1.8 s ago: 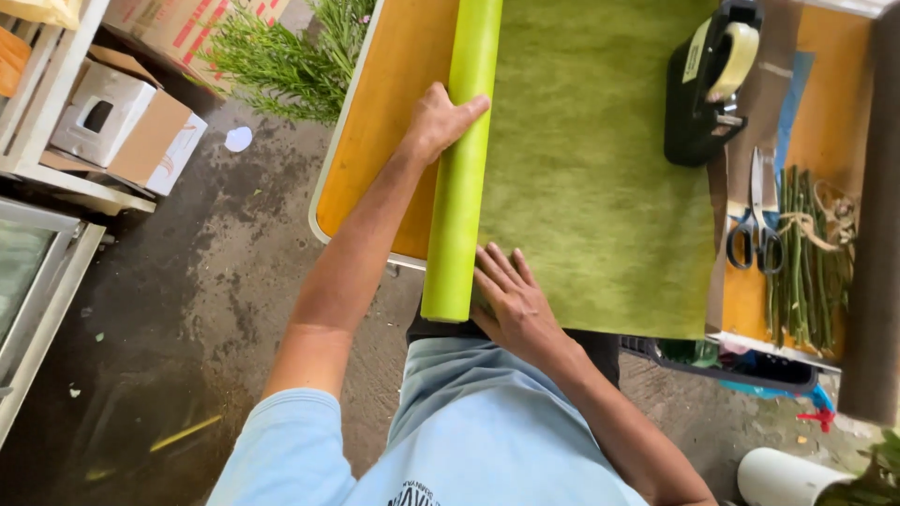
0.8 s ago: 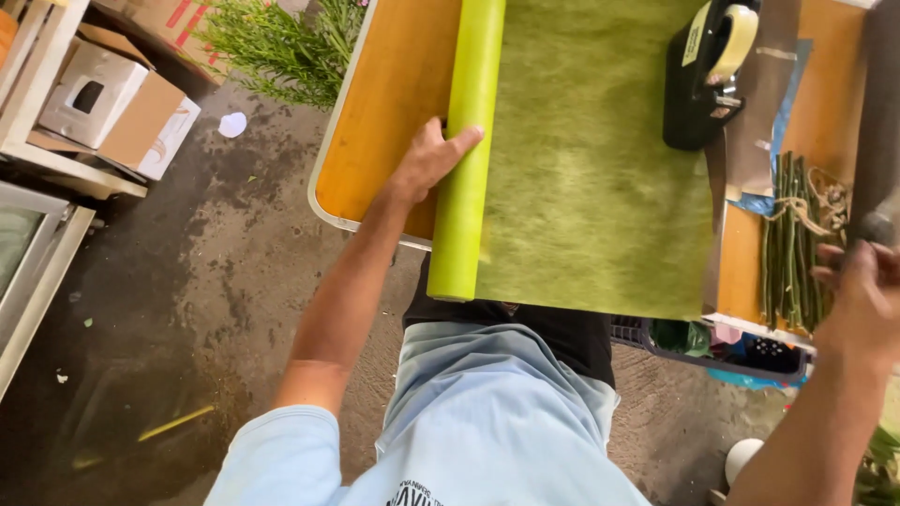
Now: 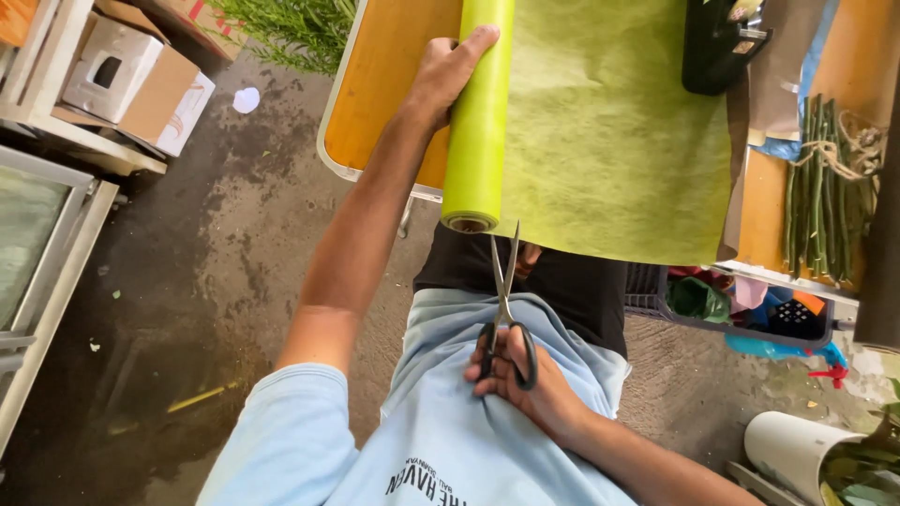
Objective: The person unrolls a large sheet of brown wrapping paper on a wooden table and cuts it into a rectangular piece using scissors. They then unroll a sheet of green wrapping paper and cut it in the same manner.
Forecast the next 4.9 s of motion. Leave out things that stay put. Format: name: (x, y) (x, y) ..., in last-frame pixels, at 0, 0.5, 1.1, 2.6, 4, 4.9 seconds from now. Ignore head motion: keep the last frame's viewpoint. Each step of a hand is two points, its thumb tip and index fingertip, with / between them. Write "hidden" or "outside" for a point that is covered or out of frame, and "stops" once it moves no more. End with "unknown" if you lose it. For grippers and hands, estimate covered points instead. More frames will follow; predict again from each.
roll of green wrapping paper: (480, 112) (475, 113) (475, 118) (471, 113) (461, 95) (464, 83)
black-handled scissors: (503, 309) (488, 263) (485, 270) (490, 210) (487, 189) (486, 183)
left hand: (498, 30)/(489, 64) (492, 47)/(479, 63) (489, 52)/(481, 67) (484, 51)/(480, 64) (450, 161)/(457, 172) (453, 186)/(475, 199)
right hand: (514, 331)/(480, 351) (484, 285)/(464, 308) (479, 292)/(483, 316) (484, 225)/(470, 257) (475, 215)/(471, 236) (481, 210)/(475, 245)

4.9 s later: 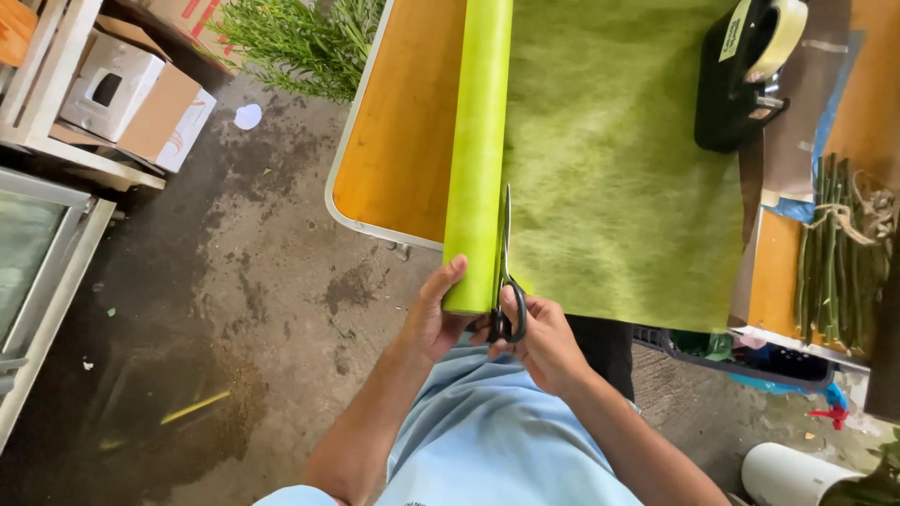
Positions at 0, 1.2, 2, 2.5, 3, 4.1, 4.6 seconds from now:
roll of green wrapping paper: (480, 152) (476, 131) (476, 140) (478, 135) (480, 138) (474, 130) (473, 125)
black-handled scissors: (505, 274) (507, 270) (518, 245) (512, 236) (518, 221) (511, 186) (507, 164)
left hand: (466, 256)/(487, 264) (451, 253)/(496, 252) (458, 248)/(495, 245) (466, 252)/(498, 258) (472, 254)/(502, 259) (470, 256)/(497, 262) (464, 258)/(490, 265)
right hand: (495, 283)/(487, 316) (511, 285)/(490, 319) (507, 261)/(503, 291) (500, 246)/(499, 279) (513, 229)/(513, 265) (497, 192)/(498, 224) (493, 172)/(492, 204)

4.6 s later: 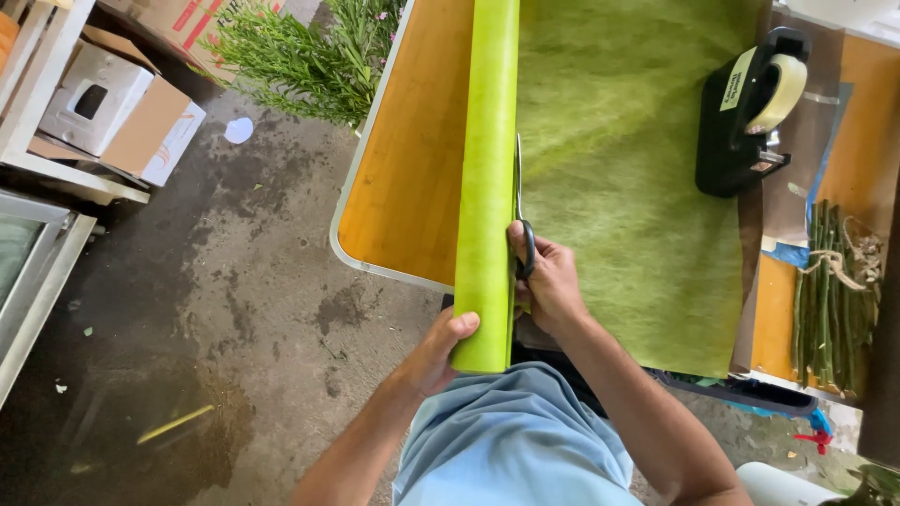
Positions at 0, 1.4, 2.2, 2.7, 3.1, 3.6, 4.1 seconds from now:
roll of green wrapping paper: (489, 180) (491, 169) (489, 162) (489, 158) stops
black-handled scissors: (520, 215) (522, 165) (522, 133) (521, 112) (522, 93) (520, 72) (520, 47)
right hand: (506, 223)/(503, 253) (516, 174)/(512, 210) (514, 137)/(513, 171) (513, 117)/(503, 149) (511, 93)/(506, 127) (513, 69)/(514, 109) (509, 46)/(511, 86)

